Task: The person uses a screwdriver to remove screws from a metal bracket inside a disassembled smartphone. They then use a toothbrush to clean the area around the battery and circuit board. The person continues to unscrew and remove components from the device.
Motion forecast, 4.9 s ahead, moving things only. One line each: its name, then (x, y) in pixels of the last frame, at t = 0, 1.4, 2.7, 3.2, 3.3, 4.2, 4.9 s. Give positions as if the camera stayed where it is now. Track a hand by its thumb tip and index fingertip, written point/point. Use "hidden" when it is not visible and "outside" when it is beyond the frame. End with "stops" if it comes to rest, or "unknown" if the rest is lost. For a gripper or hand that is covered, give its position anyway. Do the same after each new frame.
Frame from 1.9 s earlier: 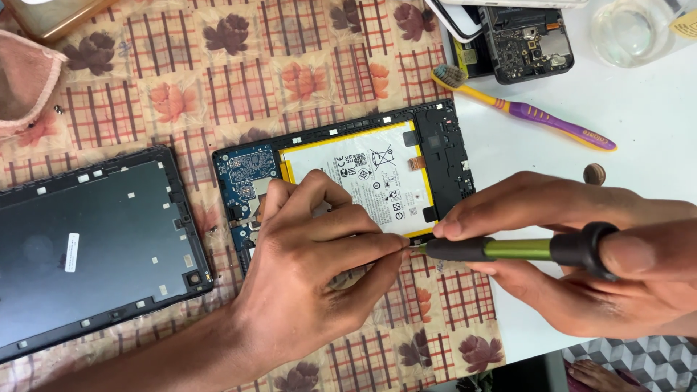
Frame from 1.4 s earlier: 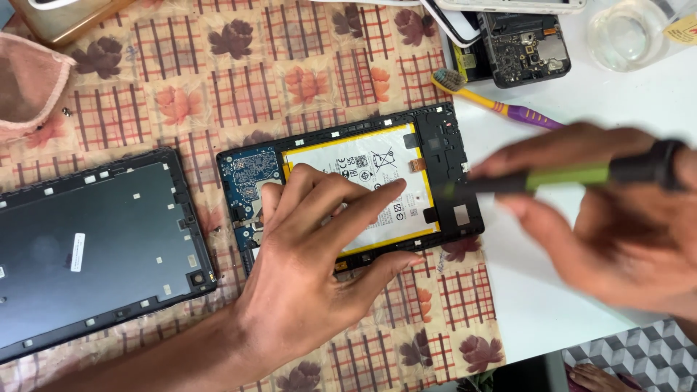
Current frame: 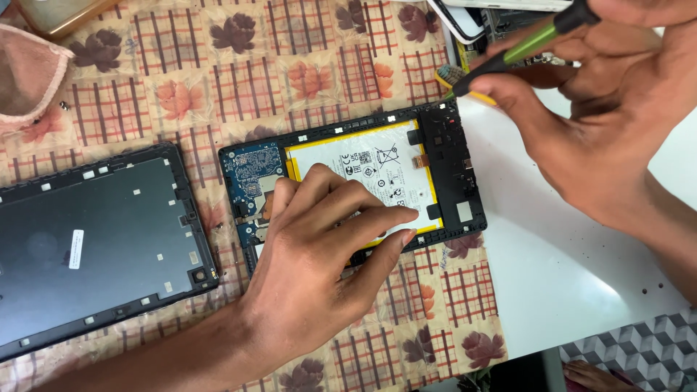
green and black screwdriver: (523, 49) (494, 46) (463, 34) (455, 43) (462, 36) (450, 42) (444, 50)
left hand: (403, 241)/(409, 221) (401, 263)/(410, 241) (393, 278)/(411, 255) (407, 344)/(436, 323) (393, 353)/(424, 323) (378, 335)/(419, 301) (381, 335)/(416, 306)
right hand: (492, 77)/outside (477, 89)/(573, 14) (456, 64)/outside (453, 75)/outside (444, 82)/outside (443, 77)/outside (440, 93)/(497, 17)

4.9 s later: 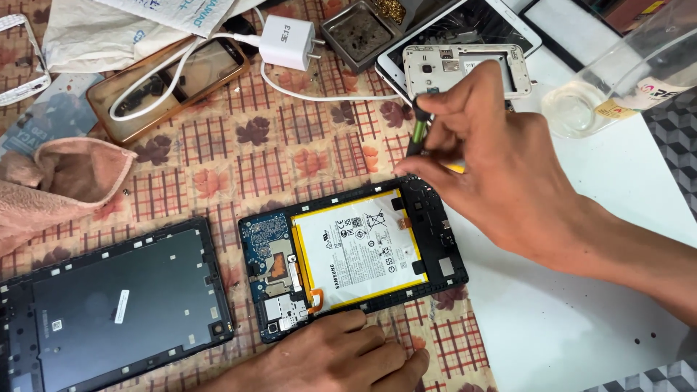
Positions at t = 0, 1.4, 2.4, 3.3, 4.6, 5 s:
green and black screwdriver: (418, 133) (386, 183) (417, 140) (453, 107) (441, 136) (438, 121)
left hand: outside/(417, 361) outside/(414, 353) outside/(413, 354) outside/(412, 360) (385, 391)/(415, 355) (383, 319)/(351, 192)
right hand: (420, 165)/(456, 108) (390, 215)/(410, 148) (418, 182)/(440, 90) (455, 135)/(468, 57) (434, 158)/(473, 101) (434, 147)/(463, 84)

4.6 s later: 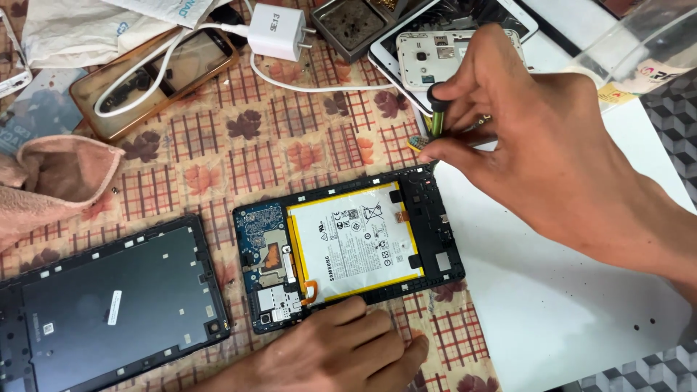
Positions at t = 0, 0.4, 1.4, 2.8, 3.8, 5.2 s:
green and black screwdriver: (437, 124) (434, 110) (415, 135) (407, 138) (411, 129) (410, 149)
opened tablet with exposed battery: (348, 246) (345, 245) (318, 251) stops
left hand: (386, 383)/(415, 346) (382, 312)/(347, 185) (359, 318)/(324, 186) (356, 322)/(319, 190) stops
right hand: (430, 148)/(469, 87) (430, 137)/(459, 70) (420, 166)/(453, 101) (403, 174)/(431, 115) (412, 158)/(427, 87) (419, 181)/(446, 128)

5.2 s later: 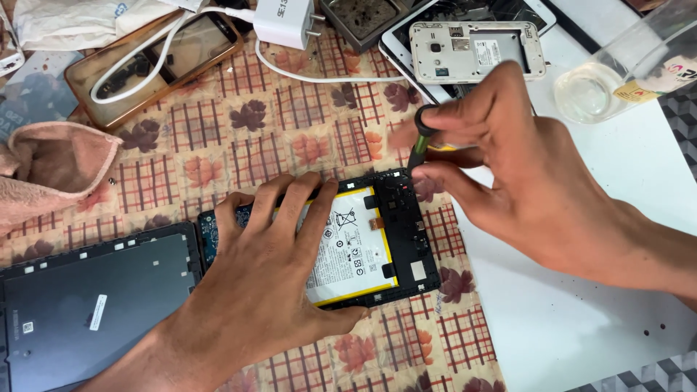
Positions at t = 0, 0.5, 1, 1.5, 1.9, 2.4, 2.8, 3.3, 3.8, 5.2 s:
green and black screwdriver: (419, 145) (414, 151) (415, 152) (416, 148) (412, 156) (410, 159) (397, 207) (392, 204) (427, 135) (440, 128)
right hand: (428, 178)/(458, 123) (407, 178)/(448, 121) (422, 177)/(446, 126) (421, 184)/(457, 127) (425, 177)/(446, 130) (403, 187)/(438, 145) (404, 237)/(437, 175) (397, 231)/(433, 173) (436, 170)/(459, 81) (446, 156)/(444, 74)

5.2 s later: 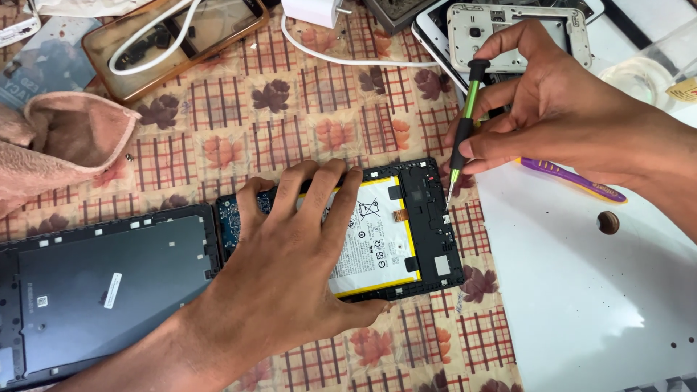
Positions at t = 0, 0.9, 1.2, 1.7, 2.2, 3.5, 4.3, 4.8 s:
green and black screwdriver: (466, 120) (467, 116) (464, 118) (464, 116) (466, 118) (481, 145) (481, 141) (476, 142)
purple and yellow toothbrush: (539, 166) (527, 181) stops
right hand: (471, 150)/(475, 63) (476, 144)/(478, 63) (470, 146)/(472, 66) (468, 145)/(471, 65) (473, 148)/(478, 69) (488, 171)/(532, 85) (486, 166)/(529, 82) (476, 170)/(523, 85)

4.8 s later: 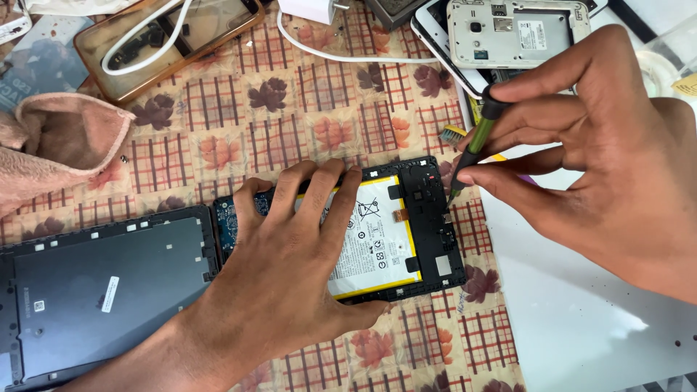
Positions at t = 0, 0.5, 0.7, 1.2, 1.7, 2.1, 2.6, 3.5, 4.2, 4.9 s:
green and black screwdriver: (477, 139) (484, 152) (484, 166) (462, 182) (466, 173) (465, 181) (462, 174) (458, 169) (449, 168) (415, 222)
opened tablet with exposed battery: (339, 235) (340, 236) (339, 237) (338, 235) (337, 235) (336, 234) (336, 235) (326, 227) stops
left hand: (380, 315)/(343, 176) (379, 315)/(344, 176) (378, 316)/(344, 178) (378, 316)/(340, 177) (374, 317)/(342, 177) (375, 318)/(342, 179) (374, 318)/(340, 176) (359, 311)/(330, 170) (366, 309)/(330, 172) (370, 309)/(333, 176)
right hand: (478, 168)/(525, 81) (486, 183)/(531, 111) (486, 191)/(539, 132) (474, 202)/(515, 154) (469, 206)/(533, 152) (462, 204)/(522, 151) (464, 210)/(532, 151) (454, 195)/(512, 138) (465, 202)/(504, 148) (416, 251)/(475, 203)

